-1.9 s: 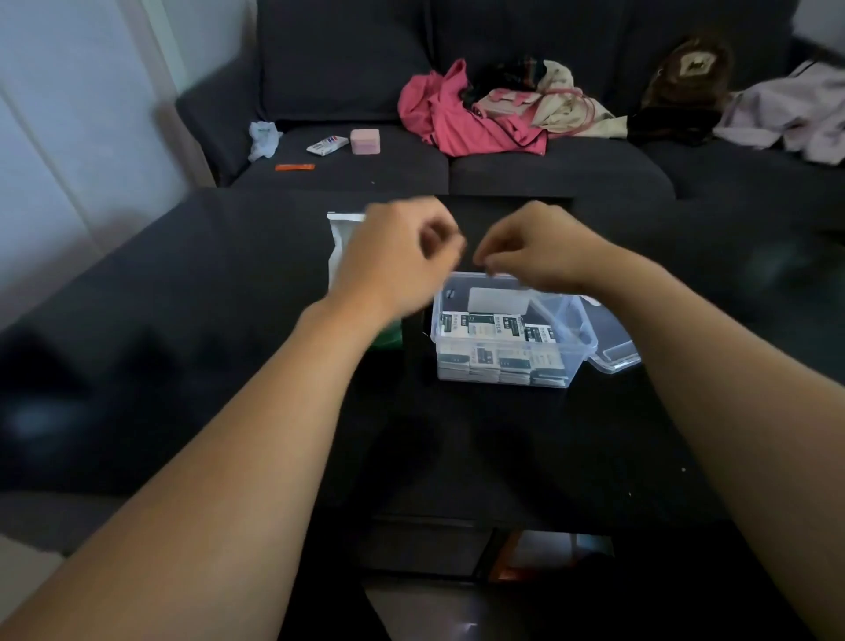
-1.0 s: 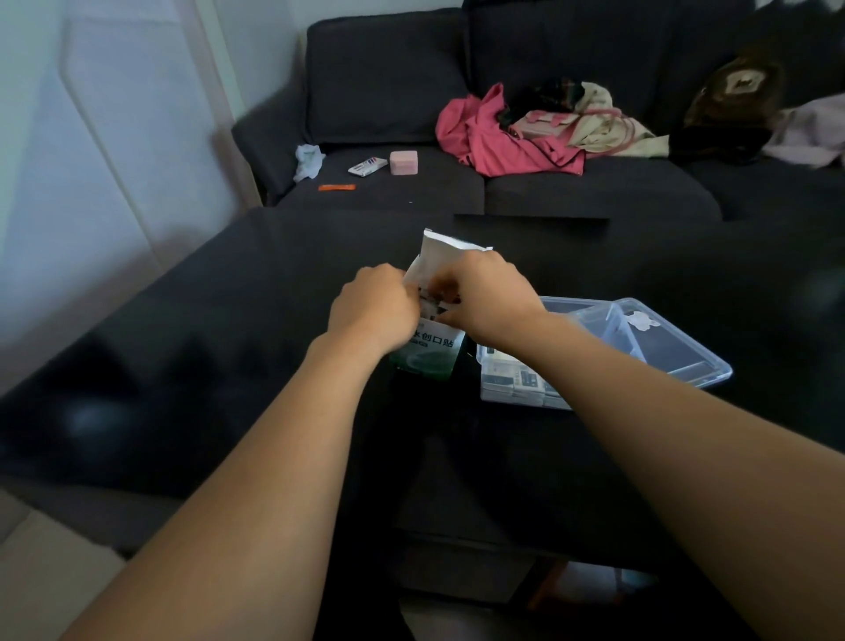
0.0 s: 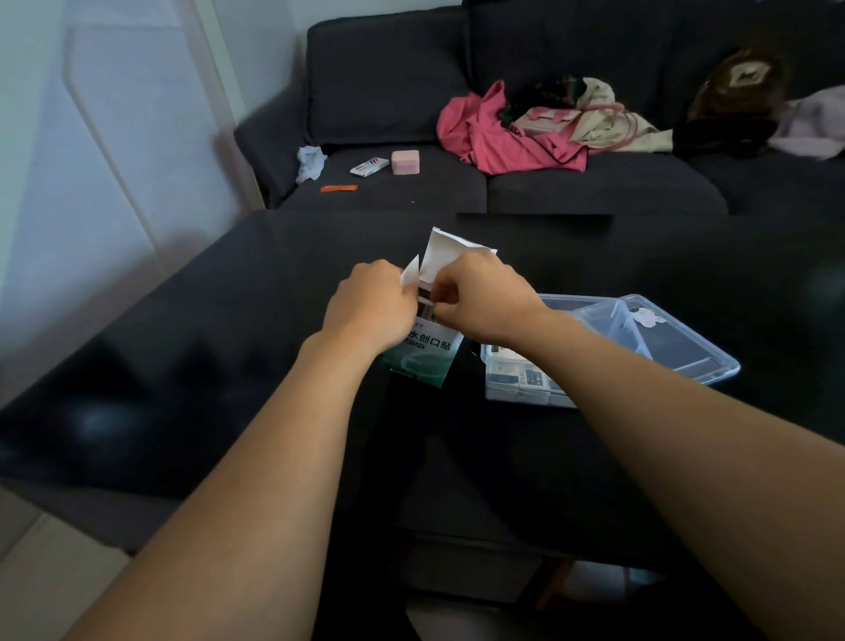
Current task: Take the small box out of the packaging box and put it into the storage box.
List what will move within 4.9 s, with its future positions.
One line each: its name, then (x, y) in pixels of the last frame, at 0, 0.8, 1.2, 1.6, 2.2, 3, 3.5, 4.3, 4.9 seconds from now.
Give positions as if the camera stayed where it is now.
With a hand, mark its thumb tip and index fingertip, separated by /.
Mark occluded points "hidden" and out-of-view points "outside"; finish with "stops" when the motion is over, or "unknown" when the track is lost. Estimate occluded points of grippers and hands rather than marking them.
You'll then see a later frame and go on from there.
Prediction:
stack of wrapped bandages: hidden (435, 292) (467, 243) (476, 273) (494, 235) (559, 288) (560, 276) (600, 294) (597, 291)
left hand: (407, 278)/(402, 306) (394, 257)/(390, 301) (395, 243)/(387, 286) (464, 242)/(462, 253) (489, 206)/(495, 251) (546, 292)/(563, 289) (508, 261)/(549, 288) (543, 272)/(563, 305) (548, 259)/(561, 295)
right hand: (434, 307)/(435, 311) (448, 266)/(446, 263) (488, 220)/(489, 223) (488, 252)/(479, 256) (513, 256)/(508, 259) (528, 252)/(517, 242) (543, 233)/(526, 251) (582, 289)/(564, 288) (565, 290)/(556, 296)

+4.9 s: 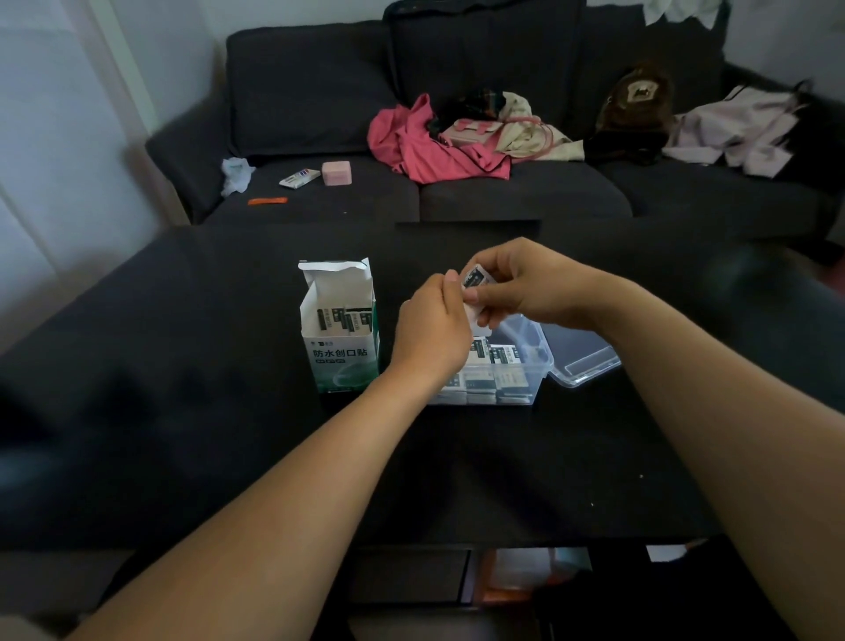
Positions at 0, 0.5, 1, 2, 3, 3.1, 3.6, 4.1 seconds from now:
green and white bandage carton: (341, 336) (341, 336) (341, 336) (341, 336) (341, 336) (341, 336) (329, 272) (355, 277)
stack of wrapped bandages: (477, 297) (520, 328) (519, 349) (515, 366) (507, 368) (507, 368) hidden hidden
left hand: (450, 267)/(467, 300) (476, 334)/(458, 341) (479, 358)/(457, 358) (493, 402)/(488, 352) (397, 277)/(396, 267) (321, 265)/(304, 244) (290, 261)/(305, 273) (320, 263)/(316, 301)
right hand: (467, 296)/(461, 301) (520, 311)/(515, 315) (512, 343)/(506, 344) (532, 379)/(486, 339) (430, 254)/(430, 252) (369, 279)/(367, 278) (354, 313)/(334, 263) (348, 353)/(307, 280)

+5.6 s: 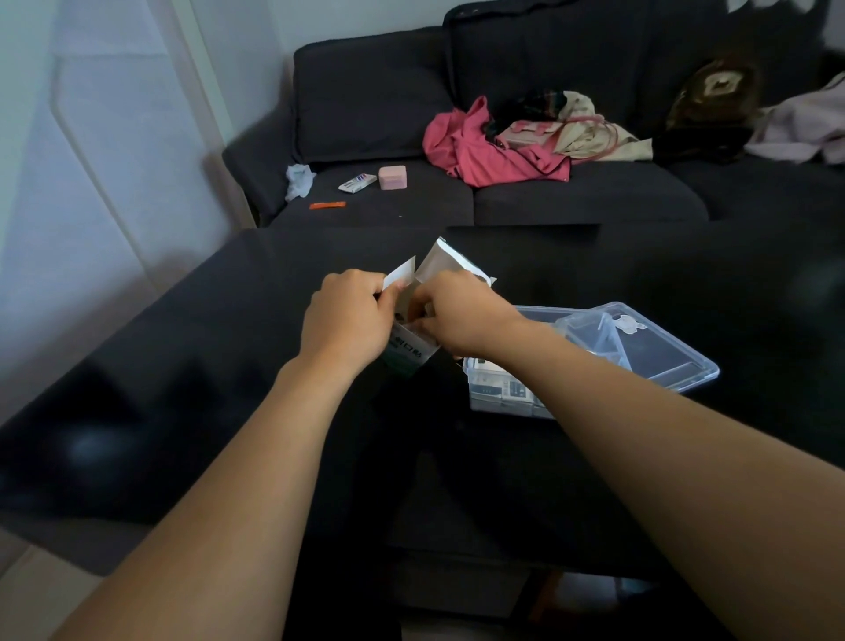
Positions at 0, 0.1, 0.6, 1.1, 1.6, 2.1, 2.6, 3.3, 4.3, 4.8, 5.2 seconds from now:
green and white bandage carton: (416, 324) (415, 325) (418, 332) (410, 340) (405, 340) (401, 315) stops
stack of wrapped bandages: hidden hidden (425, 340) (418, 322) (407, 284) (425, 240) (449, 283) (488, 313) stops
left hand: (398, 276)/(379, 317) (400, 275)/(376, 319) (402, 281)/(378, 323) (383, 294)/(376, 331) (370, 305)/(372, 315) (442, 250)/(410, 236) (493, 280)/(495, 302) (471, 265)/(516, 312) (483, 265)/(524, 317) stops
right hand: (418, 319)/(409, 321) (416, 317)/(414, 321) (449, 334)/(438, 333) (448, 308)/(432, 316) (452, 278)/(440, 278) (460, 260)/(451, 243) (480, 233)/(476, 224) (570, 326)/(565, 315) (586, 375)/(571, 333) (581, 355)/(571, 328) (590, 370)/(566, 335)

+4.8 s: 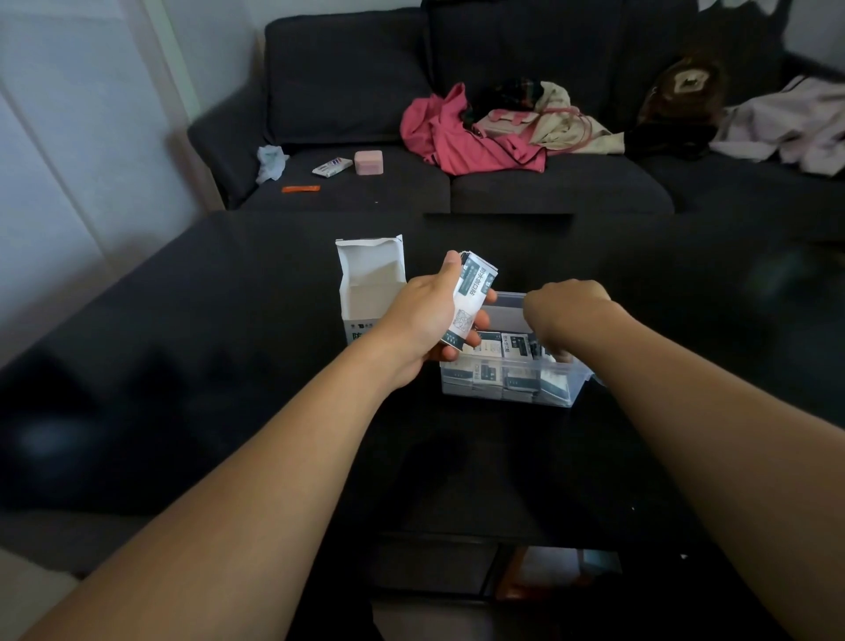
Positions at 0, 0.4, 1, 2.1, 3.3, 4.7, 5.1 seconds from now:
stack of wrapped bandages: (469, 300) (466, 298) (466, 297) (467, 298) (473, 298) (450, 275) (456, 280)
left hand: (455, 248)/(495, 300) (453, 247)/(493, 298) (452, 246)/(492, 296) (454, 248)/(492, 300) (452, 255)/(497, 296) (454, 288)/(472, 281) (466, 299)/(484, 283)
right hand: (550, 340)/(541, 313) (558, 354)/(536, 321) (526, 353)/(539, 331) (528, 355)/(534, 315) (493, 261)/(489, 286) (502, 265)/(496, 263) (495, 270)/(481, 269)

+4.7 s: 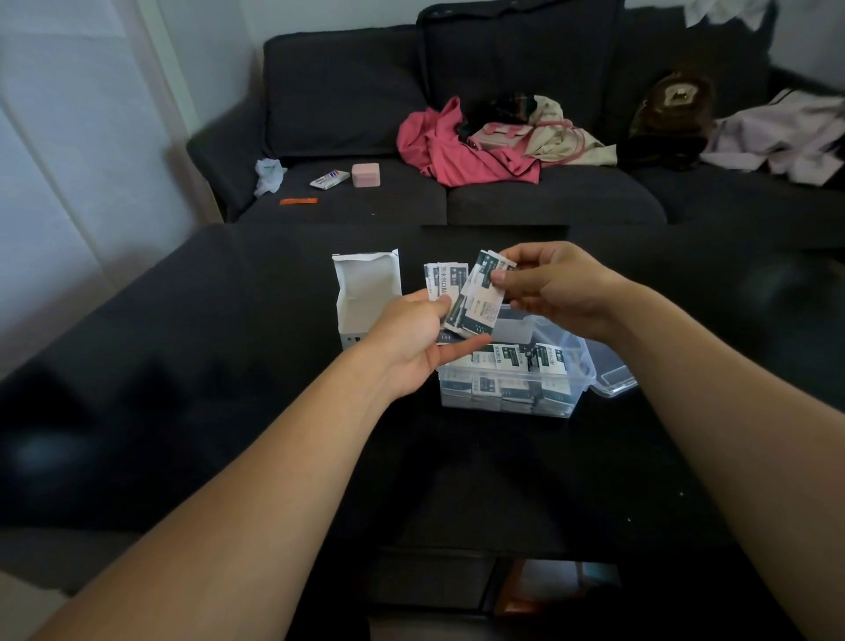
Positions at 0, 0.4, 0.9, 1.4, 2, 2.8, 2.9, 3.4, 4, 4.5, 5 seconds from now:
stack of wrapped bandages: (445, 288) (451, 293) (442, 300) (458, 290) (445, 286) (453, 290) (451, 289) (451, 288) (451, 288) (464, 311) (488, 332)
small stack of wrapped bandages: (481, 295) (481, 297) (522, 336) (484, 296) (475, 301) (518, 358) (517, 361) (519, 370) stops
left hand: (449, 301)/(466, 294) (460, 312)/(478, 296) (440, 302)/(466, 302) (467, 286)/(496, 305) (460, 288)/(472, 303) (447, 297)/(457, 294) (449, 299)/(455, 294) (450, 294)/(454, 289) (451, 295)/(454, 287) (449, 292)/(483, 310) (429, 270)/(449, 287)
right hand: (495, 278)/(489, 277) (488, 284)/(475, 282) (530, 323)/(506, 312) (499, 286)/(486, 272) (486, 284)/(464, 274) (516, 335)/(504, 347) (516, 339)/(504, 351) (515, 364)/(493, 344) (508, 365)/(494, 357) (474, 268)/(461, 273) (502, 312)/(491, 313)

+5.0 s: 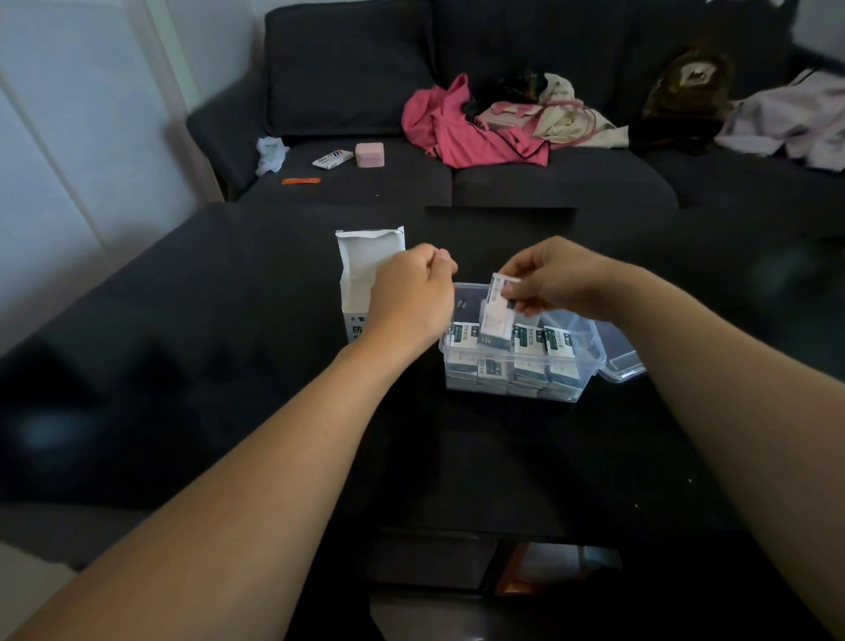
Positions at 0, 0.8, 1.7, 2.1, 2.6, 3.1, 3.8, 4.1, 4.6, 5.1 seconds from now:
green and white bandage carton: (360, 291) (360, 291) (360, 291) (360, 291) (360, 291) (360, 291) (372, 242) (391, 240) (381, 253) (355, 294)
stack of wrapped bandages: (498, 312) (494, 345) (491, 354) stops
single white wrapped bandage: hidden hidden hidden hidden hidden hidden hidden hidden (381, 289) (439, 252)
left hand: (436, 247)/(456, 266) (448, 268)/(460, 287) (455, 278)/(467, 291) (463, 269)/(463, 299) (466, 267)/(464, 296) (346, 250)/(329, 249) (356, 258)/(371, 229) (377, 253)/(387, 226) (358, 262)/(359, 241) (350, 272)/(333, 285)
right hand: (510, 293)/(499, 295) (495, 333)/(494, 324) (539, 346)/(519, 310) (524, 351)/(513, 318) (524, 349)/(518, 329) (411, 257)/(387, 254) (417, 323)/(357, 264) (406, 320)/(368, 286) (410, 292)/(386, 296) (471, 263)/(456, 271)

